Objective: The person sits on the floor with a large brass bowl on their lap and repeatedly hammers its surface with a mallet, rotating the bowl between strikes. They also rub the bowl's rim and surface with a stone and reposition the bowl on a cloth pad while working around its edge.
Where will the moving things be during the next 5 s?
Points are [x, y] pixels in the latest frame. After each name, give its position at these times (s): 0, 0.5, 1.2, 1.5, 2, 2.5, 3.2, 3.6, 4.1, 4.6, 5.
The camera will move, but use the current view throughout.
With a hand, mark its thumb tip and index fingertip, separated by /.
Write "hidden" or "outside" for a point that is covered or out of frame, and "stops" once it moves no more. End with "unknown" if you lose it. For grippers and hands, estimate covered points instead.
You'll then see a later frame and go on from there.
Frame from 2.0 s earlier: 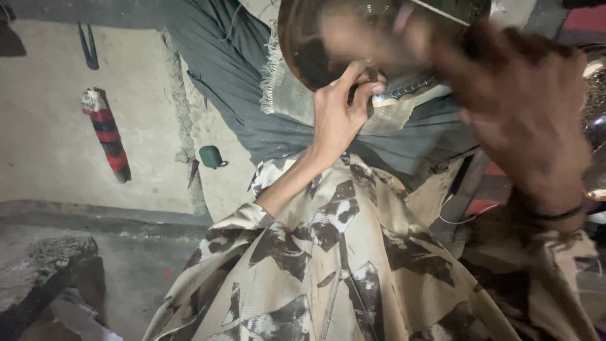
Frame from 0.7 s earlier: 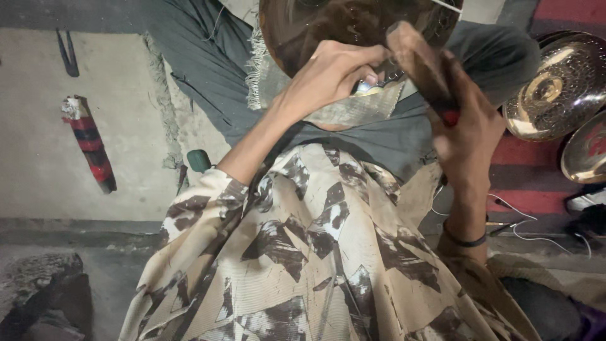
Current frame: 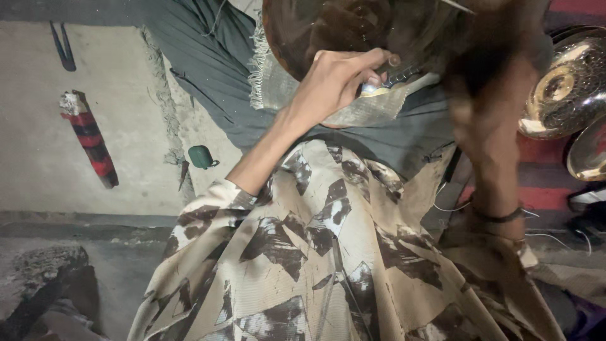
round brass bowl: [365, 24] [366, 29] [367, 29] [366, 29] [364, 34] [366, 36] [373, 33] [371, 33] [369, 33] [367, 36] [365, 38]
wooden mallet stick: [485, 45] [454, 34] [460, 47] [491, 58] [539, 70] [415, 46] [375, 65] [470, 45] [425, 73] [530, 77] [516, 82]
small metal punch: [388, 66] [364, 66] [390, 74] [392, 77] [393, 70] [382, 76] [380, 73] [379, 71] [392, 83] stops
left hand: [364, 74]/[387, 56] [359, 78]/[361, 61] [362, 77]/[385, 62] [364, 77]/[389, 69] [368, 75]/[387, 61] [355, 89]/[377, 67] [350, 85]/[354, 75] [358, 83]/[376, 63] [365, 83]/[390, 69] [359, 76]/[389, 67] [358, 80]/[392, 69]
right hand: [459, 70]/[478, 14] [451, 75]/[429, 15] [452, 88]/[484, 39] [439, 103]/[458, 60] [503, 78]/[570, 54] [445, 88]/[444, 37] [449, 93]/[404, 42] [458, 108]/[441, 42] [439, 115]/[456, 64] [484, 94]/[572, 65] [468, 103]/[532, 64]

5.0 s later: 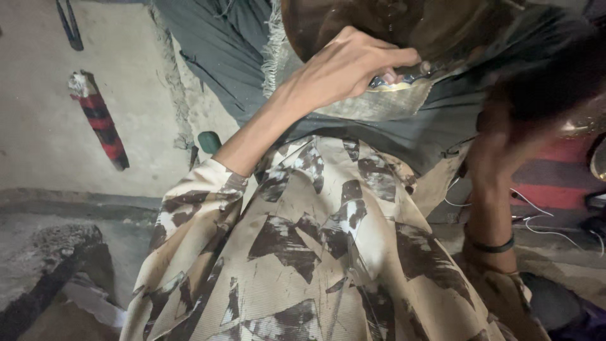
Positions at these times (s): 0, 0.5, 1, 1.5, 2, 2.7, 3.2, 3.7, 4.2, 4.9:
wooden mallet stick: [554, 76] [505, 32] [404, 22] [539, 46] [446, 46] [436, 68] [534, 82] [450, 32] [368, 30] [507, 57]
small metal punch: [413, 70] [395, 59] [362, 56] [400, 47] [397, 53] [403, 66] [409, 66] [387, 51] [358, 55] [406, 62]
left hand: [377, 68]/[415, 56] [365, 74]/[391, 51] [364, 68]/[362, 49] [389, 63]/[403, 32] [378, 61]/[404, 37] [376, 63]/[414, 46] [370, 65]/[410, 53] [367, 59]/[387, 45] [357, 64]/[358, 42] [377, 73]/[413, 52]
right hand: [496, 95]/[576, 56] [492, 93]/[460, 32] [463, 68]/[415, 13] [486, 76]/[567, 25] [488, 97]/[515, 30] [435, 105]/[467, 57] [454, 90]/[493, 60] [456, 76]/[457, 18] [426, 72]/[409, 26] [457, 99]/[506, 49]

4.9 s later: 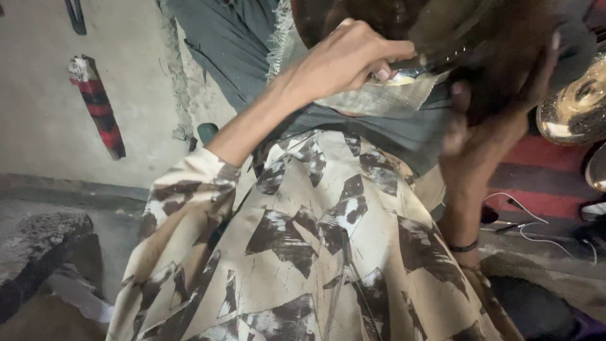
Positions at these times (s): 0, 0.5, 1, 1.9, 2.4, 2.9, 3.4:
round brass bowl: [400, 19] [401, 18] [398, 20] [398, 18] [394, 12] [400, 5] [398, 7]
wooden mallet stick: [507, 62] [504, 64] [467, 52] [391, 12] [525, 34] [520, 39] [531, 45]
small metal punch: [409, 63] [409, 56] [402, 66] [343, 73] [270, 62] outside outside
left hand: [380, 73]/[416, 53] [379, 58]/[408, 42] [368, 65]/[406, 53] [347, 75]/[347, 66] [291, 67]/[279, 57] [280, 4]/outside outside
right hand: [456, 102]/[506, 53] [448, 100]/[520, 70] [444, 89]/[489, 38] [440, 51]/[409, 0] [479, 72]/[565, 25] [460, 74]/[514, 54] [464, 47]/[538, 20]

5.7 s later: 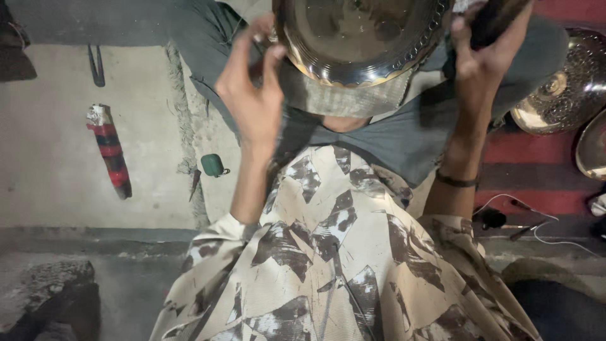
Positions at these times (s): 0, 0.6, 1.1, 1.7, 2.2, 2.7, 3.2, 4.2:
round brass bowl: [362, 23] [357, 39] [356, 43] [356, 49] [354, 47] [355, 42] [355, 45] [357, 36]
wooden mallet stick: [497, 19] [497, 57] [415, 51] [530, 70] [454, 54] [515, 45] [398, 46] [426, 19]
small metal punch: [265, 38] [383, 61] [393, 70] [405, 81] [407, 85] [389, 62] [382, 70] [383, 59]
left hand: [281, 45]/[275, 24] [380, 70]/[389, 52] [384, 74]/[396, 61] [388, 91]/[406, 72] [374, 86]/[404, 71] [377, 68]/[394, 53] [373, 73]/[382, 58] [378, 70]/[385, 50]
right hand: [455, 4]/outside [469, 50]/[519, 31] [494, 66]/[510, 21] [494, 95]/[519, 57] [474, 95]/[475, 50] [491, 79]/[526, 28] [485, 81]/[480, 28] [473, 57]/[466, 3]

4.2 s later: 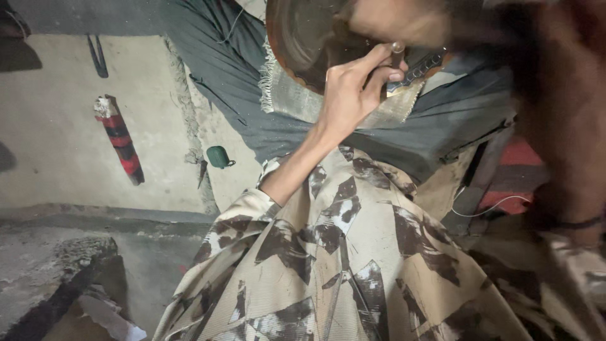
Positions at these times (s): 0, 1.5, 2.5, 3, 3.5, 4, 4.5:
wooden mallet stick: [445, 24] [527, 52] hidden hidden [569, 40] [565, 44] [450, 52]
small metal punch: [397, 56] [402, 68] [379, 60] [378, 60] [387, 54] [398, 56] [407, 69]
left hand: [390, 67]/[399, 46] [385, 71]/[403, 61] [381, 73]/[382, 57] [379, 73]/[381, 56] [390, 68]/[394, 44] [388, 67]/[401, 41] [396, 70]/[414, 57]
right hand: [495, 68]/[493, 11] [503, 87]/[515, 43] [503, 78]/[500, 30] [502, 81]/[501, 40] [522, 70]/[523, 33] [524, 56]/[521, 24] [514, 82]/[531, 51]

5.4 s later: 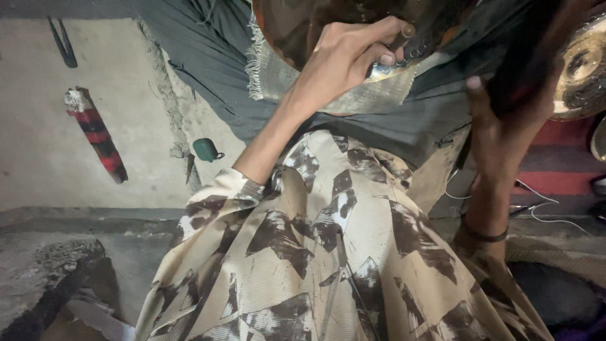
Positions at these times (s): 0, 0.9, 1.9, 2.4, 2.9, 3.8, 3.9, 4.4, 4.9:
round brass bowl: [360, 16] [361, 18] [364, 12] [363, 15] [361, 18] [360, 18] [366, 20] [374, 20] [366, 18]
wooden mallet stick: [530, 52] [437, 7] [535, 50] [540, 50] [477, 24] [430, 32] [503, 44] [507, 52] [427, 31]
small metal punch: [401, 39] [372, 45] [405, 59] [400, 46] [376, 46] [395, 56] [400, 54] [399, 39] [396, 56]
left hand: [386, 44]/[406, 27] [366, 60]/[371, 35] [375, 59]/[413, 47] [376, 50]/[404, 32] [361, 57]/[375, 34] [377, 59]/[398, 40] [380, 58]/[401, 41] [385, 52]/[401, 32] [366, 58]/[396, 44]
right hand: [475, 88]/[535, 45] [508, 43]/[488, 2] [468, 97]/[480, 40] [491, 80]/[542, 23] [483, 69]/[479, 10] [467, 79]/[475, 19] [460, 81]/[470, 34] [463, 80]/[536, 35] [462, 87]/[467, 34]

